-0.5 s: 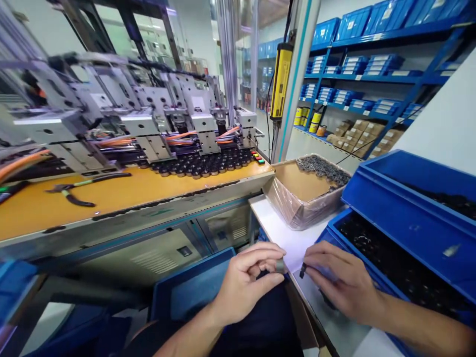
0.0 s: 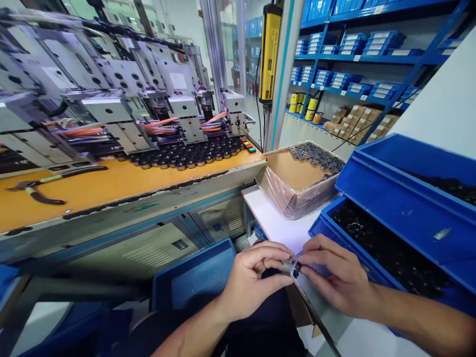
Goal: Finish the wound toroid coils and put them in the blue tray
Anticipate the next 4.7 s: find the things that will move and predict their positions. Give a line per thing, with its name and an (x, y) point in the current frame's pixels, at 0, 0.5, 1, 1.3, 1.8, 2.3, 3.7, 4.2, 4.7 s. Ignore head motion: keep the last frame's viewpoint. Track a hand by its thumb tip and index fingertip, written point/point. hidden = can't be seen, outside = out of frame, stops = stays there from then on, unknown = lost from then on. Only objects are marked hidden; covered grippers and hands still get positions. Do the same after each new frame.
silver metal ring core: (288, 267) (292, 266) (290, 265) (291, 266) (291, 267) (290, 267) (279, 263) (267, 248) (269, 250)
left hand: (293, 285)/(294, 261) (301, 286)/(296, 257) (300, 289)/(296, 255) (301, 287)/(297, 254) (300, 289)/(297, 255) (300, 291)/(297, 256) (287, 277)/(281, 261) (283, 271)/(276, 243) (285, 273)/(279, 242)

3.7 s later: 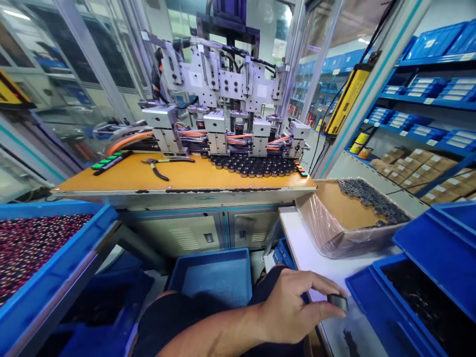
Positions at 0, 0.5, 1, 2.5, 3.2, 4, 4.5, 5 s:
silver metal ring core: (338, 302) (322, 280) (324, 283) (349, 312) (354, 307) (323, 269) (220, 168) hidden
left hand: (348, 322)/(340, 301) (342, 313)/(331, 278) (343, 317)/(335, 279) (366, 341)/(354, 305) (367, 337)/(359, 299) (317, 267)/(317, 255) (221, 173)/(223, 168) (345, 203)/(345, 196)

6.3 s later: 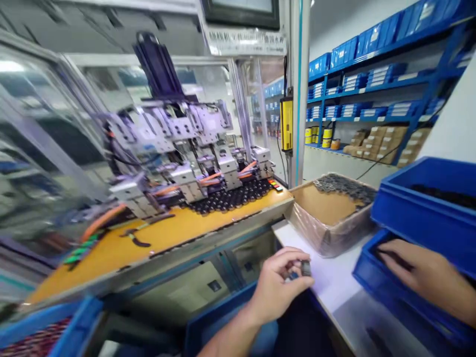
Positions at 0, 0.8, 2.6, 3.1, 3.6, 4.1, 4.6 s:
silver metal ring core: (306, 269) (348, 297) (335, 302) (316, 292) (324, 289) (345, 301) (353, 308)
black plastic end cap: hidden hidden hidden hidden hidden (353, 304) (361, 312)
left hand: (321, 284)/(317, 263) (362, 322)/(352, 287) (347, 317)/(339, 298) (339, 320)/(327, 287) (342, 316)/(334, 284) (362, 329)/(351, 291) (372, 336)/(355, 298)

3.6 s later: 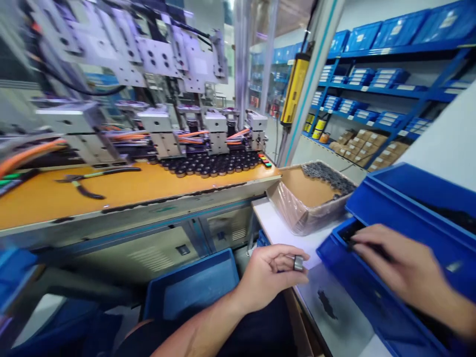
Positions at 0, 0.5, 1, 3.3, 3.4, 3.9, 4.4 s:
silver metal ring core: (298, 263) (316, 274) (321, 280) hidden hidden hidden hidden
left hand: (312, 286)/(308, 259) (326, 297)/(324, 266) (333, 303)/(325, 273) (294, 191)/(292, 188) (317, 194)/(315, 192) (336, 201)/(345, 198) (308, 218)/(306, 217)

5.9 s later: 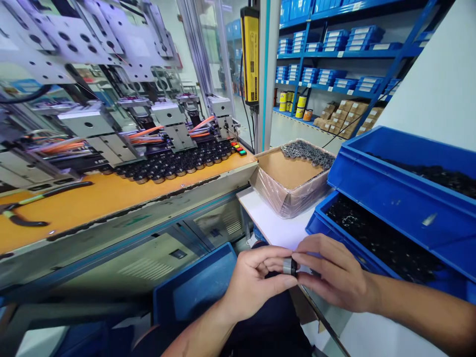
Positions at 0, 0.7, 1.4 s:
left hand: (297, 287)/(295, 254) (296, 290)/(296, 257) (298, 293)/(302, 263)

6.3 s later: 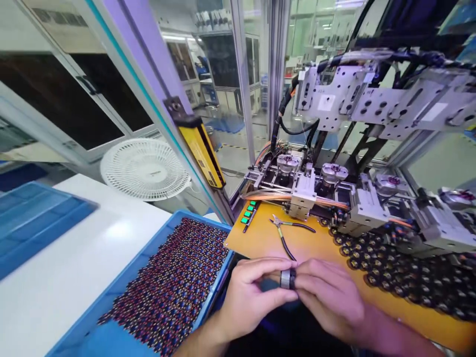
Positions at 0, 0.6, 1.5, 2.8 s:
silver metal ring core: (286, 279) (362, 299) (364, 235) (349, 263)
black plastic end cap: (292, 279) (379, 305) (371, 233) hidden
left hand: (297, 302)/(298, 267) (390, 353)/(392, 279) (389, 263)/(369, 220) (342, 270)/(342, 249)
right hand: (299, 291)/(293, 293) (385, 305)/(393, 300) (369, 247)/(382, 225) (355, 268)/(352, 259)

